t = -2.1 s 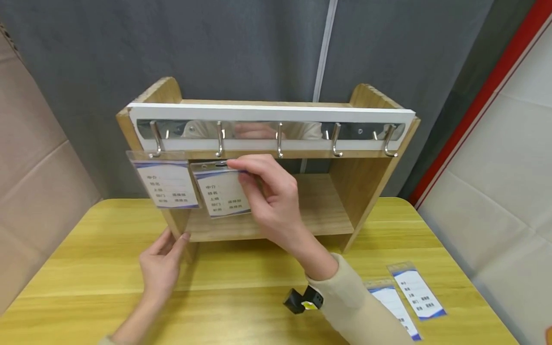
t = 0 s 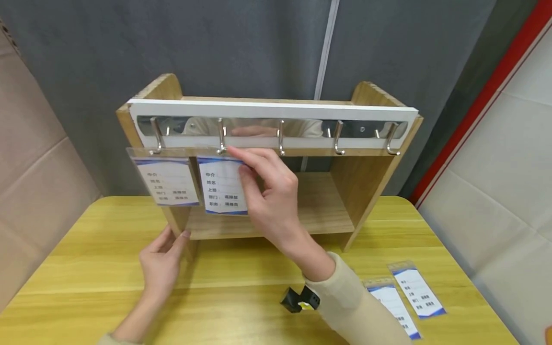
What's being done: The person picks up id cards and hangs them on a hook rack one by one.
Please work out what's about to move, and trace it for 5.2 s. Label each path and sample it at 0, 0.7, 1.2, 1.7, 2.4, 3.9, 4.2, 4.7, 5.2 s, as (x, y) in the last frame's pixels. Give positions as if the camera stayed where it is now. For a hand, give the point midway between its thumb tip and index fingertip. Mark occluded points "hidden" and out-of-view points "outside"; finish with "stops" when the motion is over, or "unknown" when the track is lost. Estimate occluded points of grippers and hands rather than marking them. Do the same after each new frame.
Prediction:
right hand: (234, 156) (247, 167) (256, 175) (273, 196) (303, 231) (343, 272) (349, 271) (350, 271) (349, 278)

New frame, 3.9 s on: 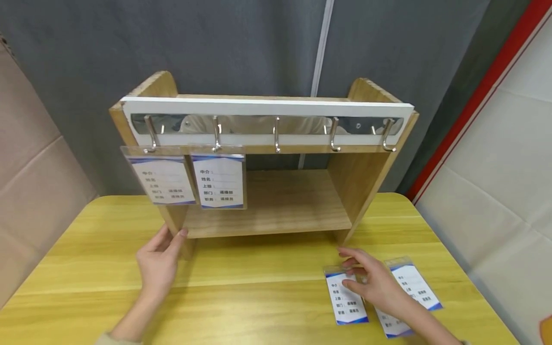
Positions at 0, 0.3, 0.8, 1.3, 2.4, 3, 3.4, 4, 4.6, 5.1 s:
white and blue ID card in clear sleeve: (346, 296) (346, 296) (346, 296) (346, 296) (346, 295) (346, 295) (346, 295) (346, 294) (344, 284) (340, 282)

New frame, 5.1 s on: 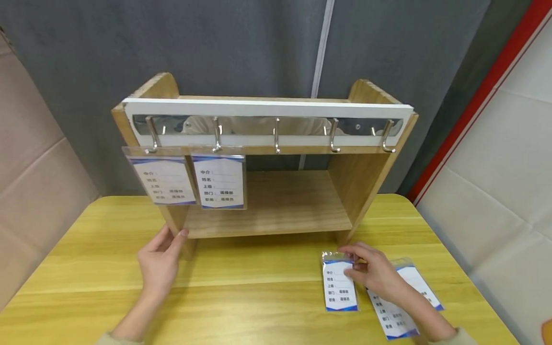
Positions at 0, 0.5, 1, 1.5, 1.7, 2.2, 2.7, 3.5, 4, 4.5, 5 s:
white and blue ID card in clear sleeve: (340, 283) (337, 284) (330, 279) (327, 277) (325, 277) (322, 275) (319, 273) (311, 258) (308, 235) (299, 224) (288, 211)
right hand: (342, 265) (339, 263) (335, 259) (331, 258) (330, 257) (328, 256) (325, 252) (321, 235) (317, 214) (311, 202) (303, 191)

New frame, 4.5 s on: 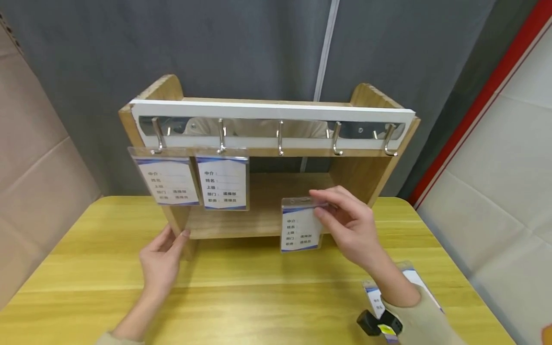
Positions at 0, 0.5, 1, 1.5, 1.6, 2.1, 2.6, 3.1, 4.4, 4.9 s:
white and blue ID card in clear sleeve: (301, 225) (290, 212) (281, 197) (279, 191) (278, 191) (276, 189) (278, 192) (278, 191) (278, 182) (274, 181)
right hand: (313, 204) (305, 192) (297, 176) (294, 166) (293, 166) (292, 160) (292, 158) (290, 158) (294, 159) (300, 168)

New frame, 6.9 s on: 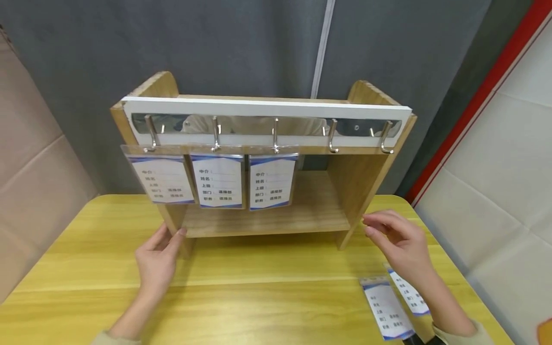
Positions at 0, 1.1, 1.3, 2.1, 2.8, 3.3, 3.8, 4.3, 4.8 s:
right hand: (368, 227) (380, 256) (379, 259) (378, 274) (380, 281) (379, 287) (378, 287) (378, 291) (380, 286)

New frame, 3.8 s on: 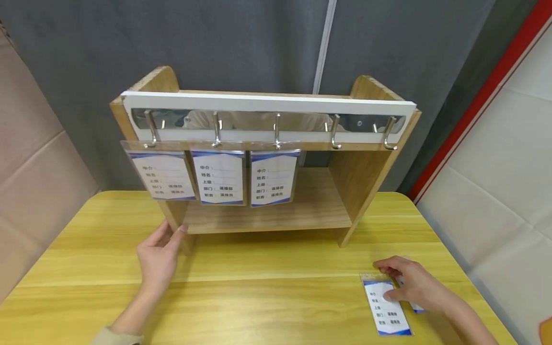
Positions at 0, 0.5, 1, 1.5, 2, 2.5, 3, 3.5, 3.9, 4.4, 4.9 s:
white and blue ID card in clear sleeve: (386, 305) (385, 304) (384, 300) (380, 292) (377, 287) (371, 283) (366, 280) (364, 273) (361, 262) (354, 244) (342, 229)
right hand: (379, 284) (379, 288) (381, 283) (380, 273) (379, 265) (377, 262) (371, 258) (372, 251) (372, 242) (366, 225) (357, 210)

